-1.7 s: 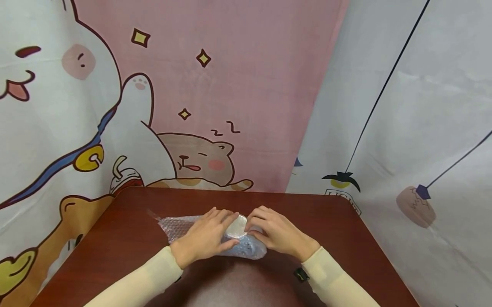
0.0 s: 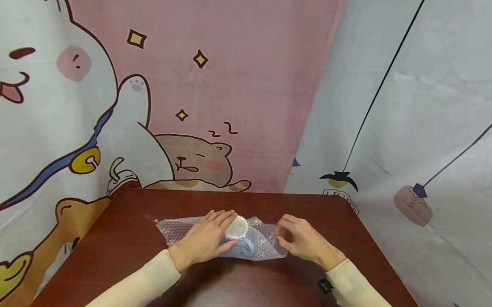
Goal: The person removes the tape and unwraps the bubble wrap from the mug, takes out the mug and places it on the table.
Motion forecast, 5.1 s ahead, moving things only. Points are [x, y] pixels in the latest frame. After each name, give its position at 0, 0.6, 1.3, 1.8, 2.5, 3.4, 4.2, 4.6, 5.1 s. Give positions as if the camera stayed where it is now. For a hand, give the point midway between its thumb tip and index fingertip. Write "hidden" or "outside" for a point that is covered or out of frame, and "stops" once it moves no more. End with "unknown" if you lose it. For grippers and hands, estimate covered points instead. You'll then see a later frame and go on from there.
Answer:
right hand: [283, 238] [290, 245] [290, 252] [288, 241] [264, 227] [241, 227] [240, 227] [241, 226] [245, 224]

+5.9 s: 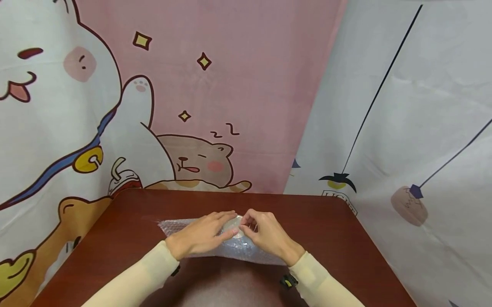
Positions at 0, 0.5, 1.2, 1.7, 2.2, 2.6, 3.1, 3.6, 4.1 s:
clear bubble wrap sheet: [232, 242] [232, 245] [232, 248] [230, 251] [228, 254] stops
right hand: [246, 228] [248, 232] [249, 247] [245, 263] [243, 285] [242, 295] [239, 293] [239, 292] [240, 289]

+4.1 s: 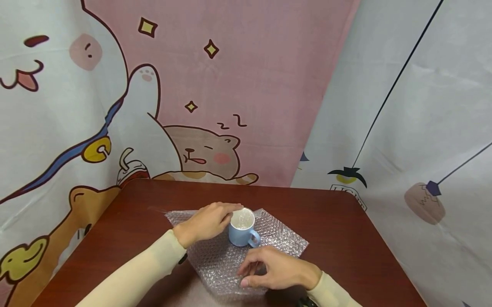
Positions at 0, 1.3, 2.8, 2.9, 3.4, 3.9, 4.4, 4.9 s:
right hand: [245, 282] [254, 240] stops

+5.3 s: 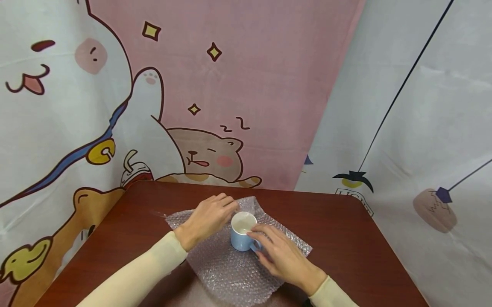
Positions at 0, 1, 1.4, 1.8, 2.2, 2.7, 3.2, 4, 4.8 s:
left hand: [241, 213] [237, 200] [236, 195] [236, 193] [237, 196] [238, 197] [234, 203] [231, 209] [229, 224]

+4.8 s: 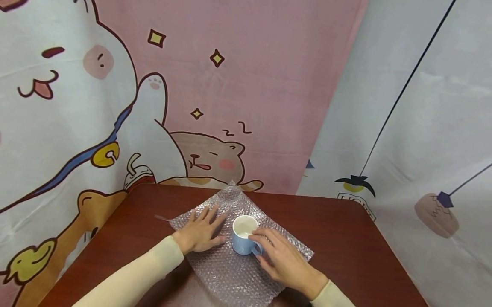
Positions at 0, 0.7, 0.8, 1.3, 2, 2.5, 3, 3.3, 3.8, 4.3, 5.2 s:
right hand: [258, 250] [258, 250] [258, 250] [258, 249] [255, 245] [246, 239] [240, 237] stops

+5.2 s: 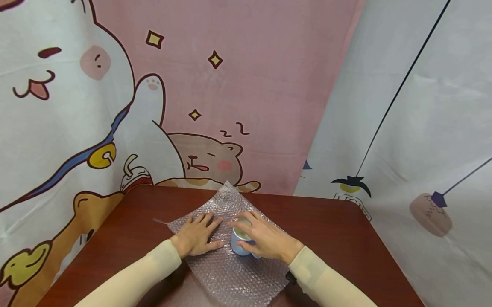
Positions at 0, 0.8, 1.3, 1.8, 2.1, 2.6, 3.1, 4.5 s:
light blue mug: [244, 237] [255, 233] [264, 227] [275, 220] [282, 217] [293, 213] [303, 212] [311, 213]
right hand: [238, 235] [250, 230] [260, 221] [272, 212] [279, 209] [291, 204] [301, 202] [310, 202]

